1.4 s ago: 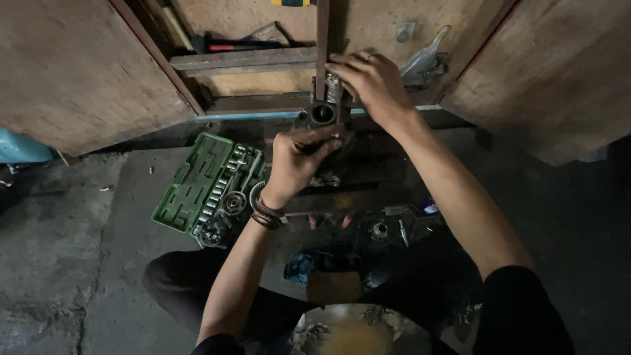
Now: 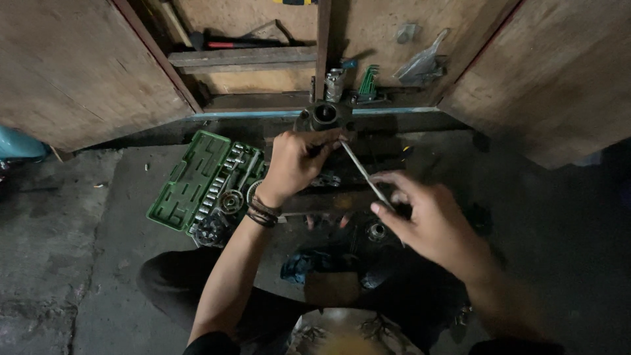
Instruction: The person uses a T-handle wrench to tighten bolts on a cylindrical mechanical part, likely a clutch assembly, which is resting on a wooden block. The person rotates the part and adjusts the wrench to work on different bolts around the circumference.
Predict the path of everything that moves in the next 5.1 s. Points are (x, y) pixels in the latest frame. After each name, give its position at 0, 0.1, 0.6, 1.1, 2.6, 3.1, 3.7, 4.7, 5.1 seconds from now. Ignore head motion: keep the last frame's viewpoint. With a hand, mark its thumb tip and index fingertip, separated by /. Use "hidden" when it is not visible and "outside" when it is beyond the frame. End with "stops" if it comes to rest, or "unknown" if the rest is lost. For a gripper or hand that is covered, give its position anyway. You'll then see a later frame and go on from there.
metal T-handle wrench: (367, 177) (361, 181) (355, 181) (362, 114) (388, 140) (371, 181) (348, 191) (341, 103) (340, 101)
left hand: (331, 146)/(341, 137) (327, 151)/(340, 139) (327, 155)/(341, 141) (335, 147)/(335, 131) (338, 144)/(338, 133) (339, 148)/(343, 140) (333, 151)/(341, 141) (339, 148)/(334, 129) (336, 147)/(326, 139)
right hand: (379, 215)/(369, 181) (365, 225)/(357, 197) (362, 233)/(353, 215) (390, 93)/(383, 79) (425, 153)/(425, 142) (390, 206)/(388, 197) (351, 236)/(343, 224) (345, 84)/(342, 66) (346, 80)/(341, 60)

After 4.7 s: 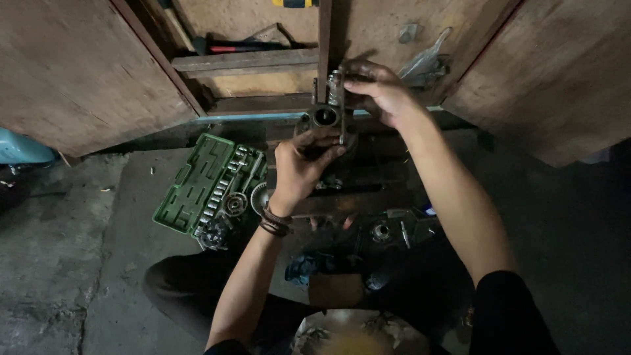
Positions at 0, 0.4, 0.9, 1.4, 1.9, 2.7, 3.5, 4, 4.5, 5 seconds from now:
metal T-handle wrench: (342, 106) (341, 105) (389, 139) (373, 180) (373, 178) (348, 177) (352, 182) (368, 176) (361, 119) (347, 109)
left hand: (341, 152)/(335, 133) (338, 150)/(328, 143) (340, 148)/(337, 138) (339, 150)/(344, 144) (331, 158)/(341, 140) (332, 156)/(341, 150) (337, 156)/(347, 144) (342, 156)/(352, 142) (342, 154)/(336, 139) (337, 148)/(337, 137)
right hand: (345, 88)/(343, 70) (346, 84)/(341, 64) (411, 146)/(423, 133) (392, 209)/(401, 209) (393, 211)/(390, 181) (353, 212)/(360, 178) (347, 220)/(347, 172) (378, 207)/(376, 175) (380, 95)/(370, 88) (356, 83)/(336, 77)

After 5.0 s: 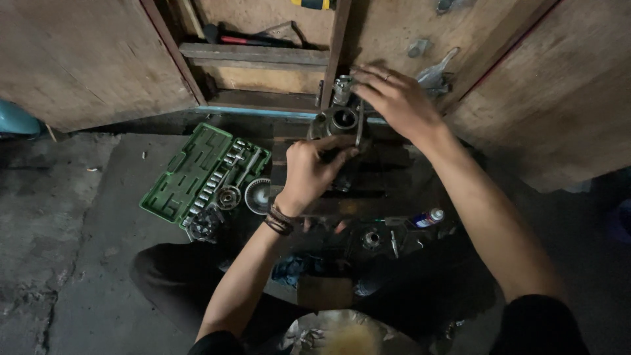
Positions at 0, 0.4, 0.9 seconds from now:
metal T-handle wrench: (360, 116) (391, 142) (377, 175)
left hand: (349, 153)/(350, 143) (344, 153)/(350, 120) (347, 157)/(358, 142)
right hand: (372, 91)/(353, 83) (423, 148)/(417, 135) (389, 202)/(390, 200)

